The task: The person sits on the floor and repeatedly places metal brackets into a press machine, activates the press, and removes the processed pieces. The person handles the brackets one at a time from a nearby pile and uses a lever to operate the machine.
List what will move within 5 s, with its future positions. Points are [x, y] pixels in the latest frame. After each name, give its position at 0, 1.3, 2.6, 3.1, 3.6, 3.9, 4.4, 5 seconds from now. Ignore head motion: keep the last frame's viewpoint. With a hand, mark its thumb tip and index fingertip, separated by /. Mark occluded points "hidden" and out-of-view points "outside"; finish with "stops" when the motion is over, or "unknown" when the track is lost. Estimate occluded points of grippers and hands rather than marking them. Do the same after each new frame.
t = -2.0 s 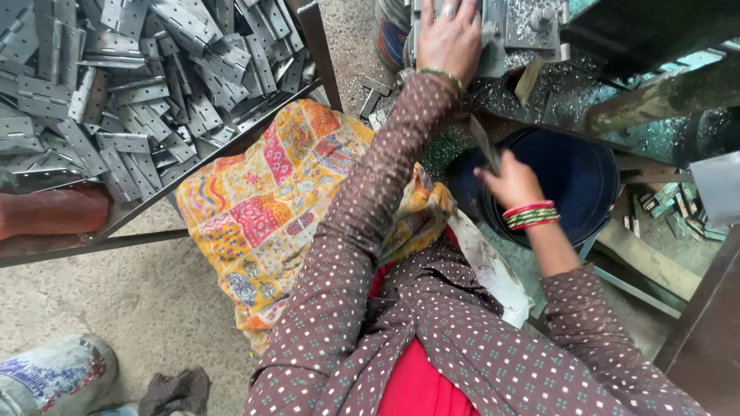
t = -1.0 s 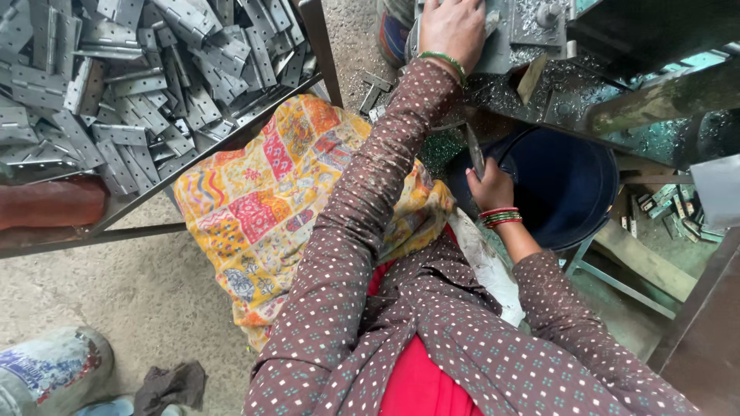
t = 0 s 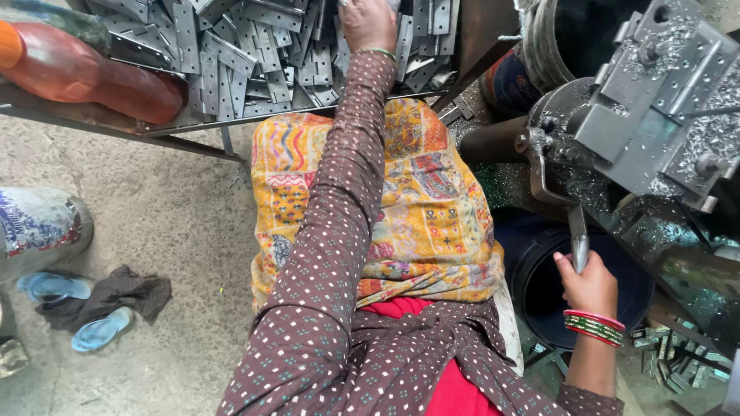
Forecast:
metal press lever: [577, 231] [578, 233] [555, 236] [553, 229] [560, 229] [567, 230] [552, 230] [549, 234]
steel hinge with holes: hidden [646, 171] [658, 141] [662, 123] [664, 119] [662, 124] [658, 120] [650, 117]
right hand: [556, 253]/[568, 264] [559, 254]/[579, 262] [538, 253]/[556, 254] [535, 247]/[547, 251] [541, 246]/[553, 253] [547, 251]/[564, 259] [538, 249]/[552, 253] [538, 250]/[552, 253]

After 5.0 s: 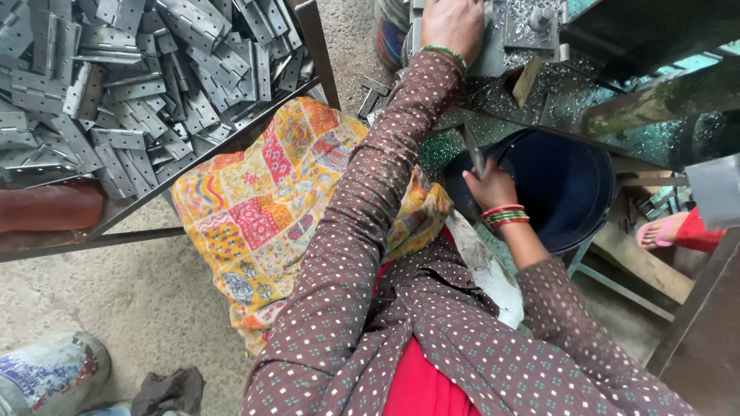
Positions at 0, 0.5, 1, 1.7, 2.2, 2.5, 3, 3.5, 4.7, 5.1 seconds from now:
metal press lever: [472, 150] [507, 146] [488, 130] [492, 135] [476, 149] [487, 143] [484, 146] [474, 151] [480, 133] [484, 132]
steel hinge with holes: [481, 5] [491, 47] [464, 17] [483, 25] [484, 20] [483, 16] [485, 19] [481, 9] hidden hidden
left hand: [473, 12]/[472, 11] [482, 75]/[488, 52] [488, 37]/[488, 15] [482, 59]/[480, 34] [477, 54]/[476, 35] [479, 41]/[479, 16] [481, 32]/[480, 21] [478, 32]/[476, 19] [241, 69]/[218, 62] [238, 56]/[232, 54]
right hand: [469, 169]/[485, 166] [548, 146]/[511, 149] [482, 159]/[505, 141] [485, 159]/[508, 148] [468, 171]/[479, 167] [479, 170]/[502, 168] [477, 173]/[495, 171] [470, 172]/[483, 167] [471, 163]/[490, 164] [475, 161]/[492, 163]

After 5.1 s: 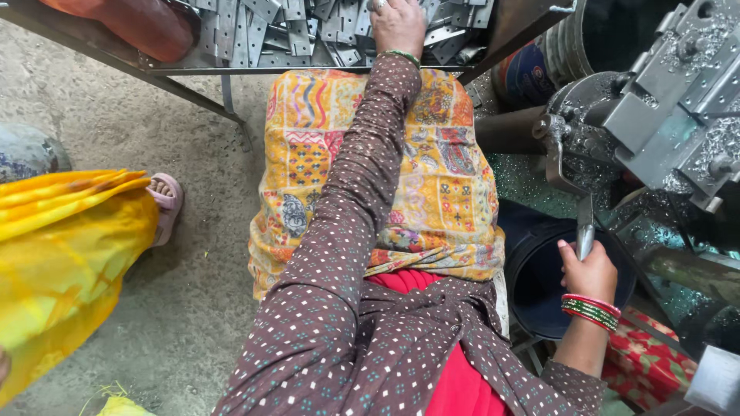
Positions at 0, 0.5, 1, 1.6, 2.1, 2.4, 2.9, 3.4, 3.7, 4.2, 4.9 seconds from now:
metal press lever: [585, 222] [586, 219] [582, 223] [574, 225] [577, 230] [573, 224] [576, 229] [572, 235] [571, 234] [538, 234] [550, 226]
steel hinge with holes: hidden hidden hidden hidden [346, 43] [377, 22] [641, 126] [652, 169] [659, 139] [652, 139] [663, 123]
left hand: [405, 8]/[401, 3] [375, 5]/outside [401, 32]/[382, 1] [350, 49]/[311, 26] [343, 54]/[327, 50] [362, 34]/[356, 28] [611, 138]/[640, 117] [620, 199]/[635, 167] [643, 160]/[651, 138] [640, 155]/[650, 133] [644, 140]/[656, 120]
right hand: [560, 241]/[571, 251] [565, 237]/[577, 248] [561, 242]/[575, 254] [552, 242]/[575, 252] [555, 247]/[570, 260] [552, 241]/[571, 255] [554, 248]/[576, 258] [551, 248]/[573, 257] [551, 247]/[572, 254] [528, 242]/[538, 249] [530, 239]/[540, 244]

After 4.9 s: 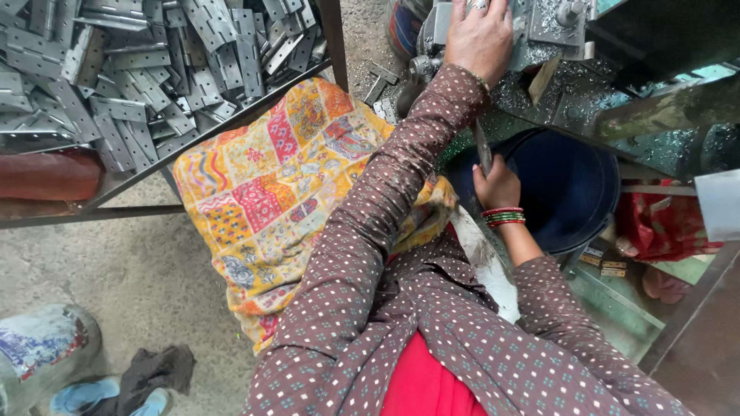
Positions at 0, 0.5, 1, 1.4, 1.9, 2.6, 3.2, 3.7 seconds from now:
metal press lever: [482, 148] [482, 149] [490, 147] [481, 152] [503, 140] [495, 140] [496, 141] [483, 156]
steel hinge with holes: [504, 9] [508, 3] [505, 8] [509, 25] [515, 52] [511, 46] [499, 36] [504, 23]
left hand: [498, 32]/[499, 10] [498, 15]/[494, 4] [494, 18]/[492, 9] [497, 16]/[495, 21] [503, 86]/[507, 61] [509, 16]/outside [502, 63]/[484, 39] [497, 48]/[498, 20]
right hand: [471, 169]/[484, 168] [475, 167]/[491, 168] [481, 172]/[503, 173] [473, 170]/[486, 170] [510, 151]/[529, 141] [508, 155]/[522, 145] [509, 155]/[521, 148] [477, 166]/[495, 162]

